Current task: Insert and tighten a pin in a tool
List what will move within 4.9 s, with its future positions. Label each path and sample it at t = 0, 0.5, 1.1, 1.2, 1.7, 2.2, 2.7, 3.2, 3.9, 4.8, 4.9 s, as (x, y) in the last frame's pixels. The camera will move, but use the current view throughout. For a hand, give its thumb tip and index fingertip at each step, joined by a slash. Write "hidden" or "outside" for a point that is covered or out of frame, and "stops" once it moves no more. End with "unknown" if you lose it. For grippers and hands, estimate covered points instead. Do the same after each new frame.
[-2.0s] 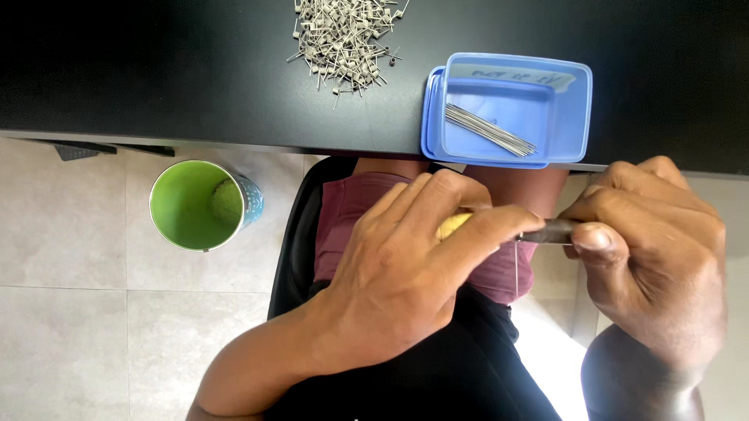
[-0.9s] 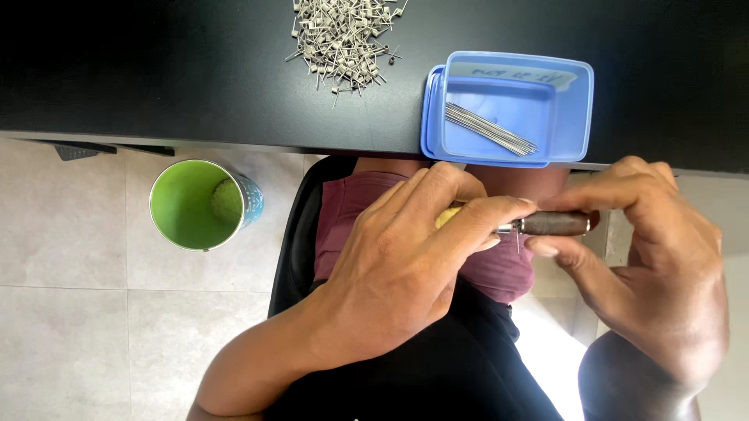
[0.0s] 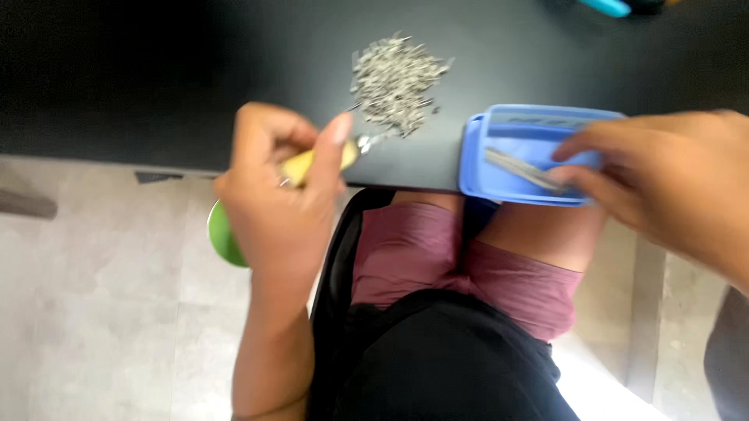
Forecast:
yellow-handled mandrel tool: (328, 159) (453, 270) (483, 313) (484, 313) (495, 317) (475, 270) (497, 273) (511, 261) (490, 243) stops
dark metal winding sleeve: hidden hidden hidden hidden (602, 208) (595, 270) (583, 275) (588, 263) (588, 252) (592, 254) (595, 252)
thin wire pin: hidden hidden (551, 303) (552, 302) (536, 266) (507, 220) (529, 304) (548, 248) (548, 280) (550, 264) (552, 263)
left hand: (342, 119)/(313, 146) (468, 258)/(457, 249) (511, 321)/(517, 316) (513, 327)/(518, 319) (508, 324)/(531, 322) (497, 285)/(512, 269) (524, 287)/(537, 261) (525, 267)/(531, 249) (509, 244)/(550, 235) (497, 240)/(555, 235) (518, 245)/(556, 234)
right hand: (556, 172)/(564, 160) (553, 174)/(567, 174) (561, 294)/(573, 306) (551, 302)/(571, 317) (558, 305)/(520, 211) (592, 292)/(634, 256) (591, 299)/(619, 257) (594, 289)/(611, 247) (582, 269)/(619, 235) (591, 306)/(601, 210) (567, 273)/(601, 230)

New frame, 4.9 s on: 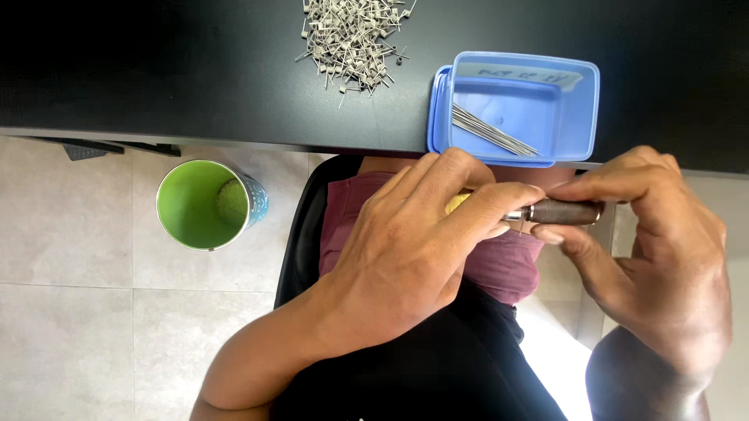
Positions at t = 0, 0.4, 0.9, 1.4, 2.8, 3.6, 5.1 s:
yellow-handled mandrel tool: (461, 203) (466, 201) (255, 107) (402, 225) (470, 259) (462, 234) (465, 210)
dark metal winding sleeve: (564, 212) (561, 213) hidden hidden (620, 147) (547, 238) (564, 217)
thin wire pin: (522, 225) (528, 211) (317, 80) hidden hidden hidden hidden
thin wire pin: hidden hidden hidden hidden (507, 202) (494, 191) (529, 239)
left hand: (487, 207)/(529, 191) (514, 228)/(480, 183) (302, 52)/(253, 81) (428, 216)/(412, 209) (488, 266)/(511, 255) (489, 252)/(509, 215) (493, 210)/(538, 197)
right hand: (536, 236)/(571, 189) (561, 235)/(546, 211) (557, 111)/(538, 110) (517, 139)/(526, 130) (564, 191)/(584, 115) (553, 267)/(568, 234) (564, 257)/(563, 209)

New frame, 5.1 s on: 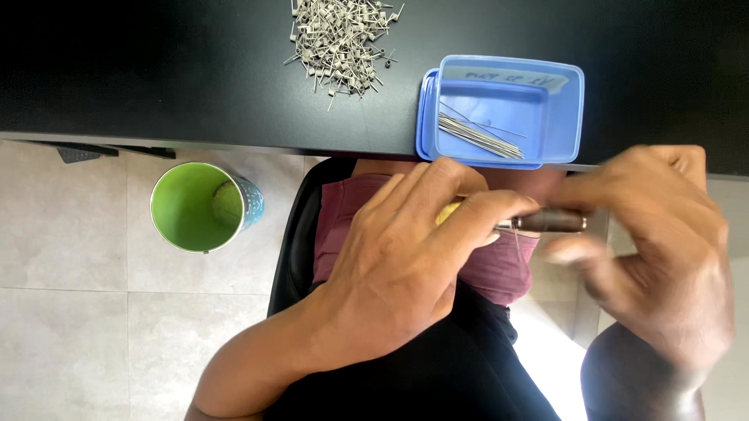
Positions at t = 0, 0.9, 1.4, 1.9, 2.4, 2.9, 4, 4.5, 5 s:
yellow-handled mandrel tool: (453, 213) (453, 212) (465, 209) (235, 105) (380, 211) (429, 252) (458, 261) (432, 230) (458, 245)
dark metal winding sleeve: (551, 220) (556, 221) (561, 221) (577, 199) (595, 175) (615, 147) (583, 141) (559, 225) (545, 243)
thin wire pin: (516, 241) (514, 231) (532, 211) (297, 84) hidden hidden hidden hidden hidden
thin wire pin: hidden hidden hidden hidden hidden (520, 211) (499, 200) (465, 170) (505, 241)
left hand: (480, 213)/(523, 200) (463, 212)/(521, 203) (505, 240)/(473, 200) (287, 55)/(222, 77) (408, 195)/(377, 192) (454, 268)/(467, 253) (471, 270)/(495, 259) (455, 239)/(475, 220) (480, 264)/(499, 221)
right hand: (549, 259)/(551, 211) (586, 252)/(545, 203) (560, 239)/(555, 239) (539, 125)/(524, 125) (512, 136)/(515, 137) (553, 216)/(561, 228) (527, 237)/(520, 117) (551, 249)/(608, 207) (557, 266)/(564, 228)

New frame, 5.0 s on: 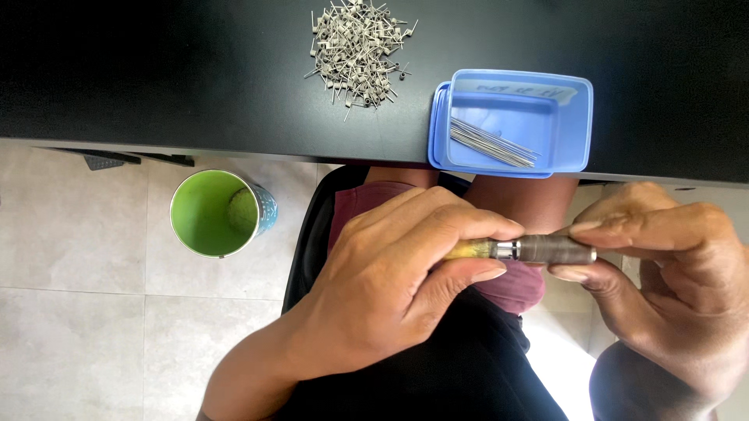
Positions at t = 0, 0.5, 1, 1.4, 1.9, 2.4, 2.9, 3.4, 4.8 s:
yellow-handled mandrel tool: (472, 249) (499, 243) (493, 237) (497, 236) (495, 236) (503, 234) (436, 202) (308, 162) (460, 294)
dark metal winding sleeve: (556, 249) (566, 242) (564, 237) (564, 236) (563, 238) (561, 234) (568, 237) hidden hidden
thin wire pin: (516, 247) (556, 230) (526, 227) (529, 212) (531, 220) (526, 243) (495, 208) hidden hidden
left hand: (493, 266)/(510, 227) (494, 232)/(517, 228) (495, 234)/(506, 223) (497, 231)/(506, 229) (497, 231)/(505, 223) (501, 229)/(528, 211) (474, 184)/(432, 171) (314, 118)/(285, 124) (487, 318)/(496, 301)
right hand: (568, 272)/(575, 235) (564, 256)/(596, 235) (564, 259)/(586, 219) (561, 257)/(593, 221) (564, 259)/(582, 226) (538, 251)/(566, 220) (561, 267)/(588, 227) (509, 161)/(538, 132) (523, 272)/(536, 292)

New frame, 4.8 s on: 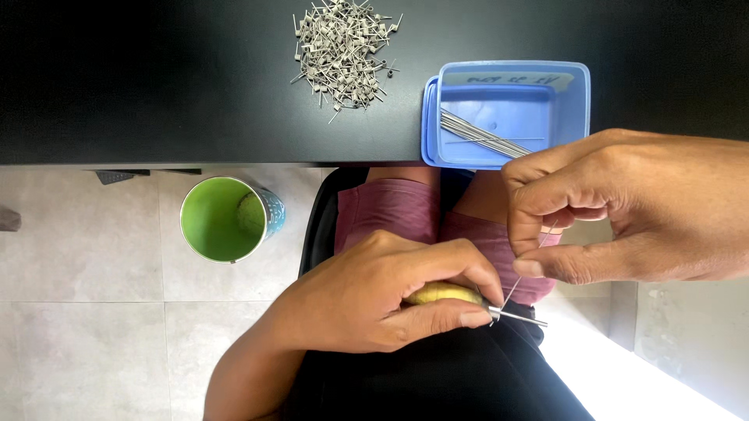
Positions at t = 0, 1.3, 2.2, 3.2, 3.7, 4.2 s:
yellow-handled mandrel tool: (456, 296) (438, 246) (482, 242) (455, 220) (486, 227) (455, 223)
dark metal winding sleeve: hidden (577, 237) (554, 232) (560, 221) stops
thin wire pin: (520, 277) (472, 184) (544, 223) (518, 224) (521, 225) (522, 239)
left hand: (484, 320)/(494, 301) (464, 262)/(484, 236) (477, 233)/(496, 227) (484, 219)/(514, 202) (490, 223)/(505, 216) (492, 223)/(513, 210)
right hand: (524, 268)/(538, 288) (574, 253)/(607, 224) (586, 245)/(583, 237) (557, 239)/(599, 208) (557, 242)/(597, 202) (536, 248)/(567, 204)

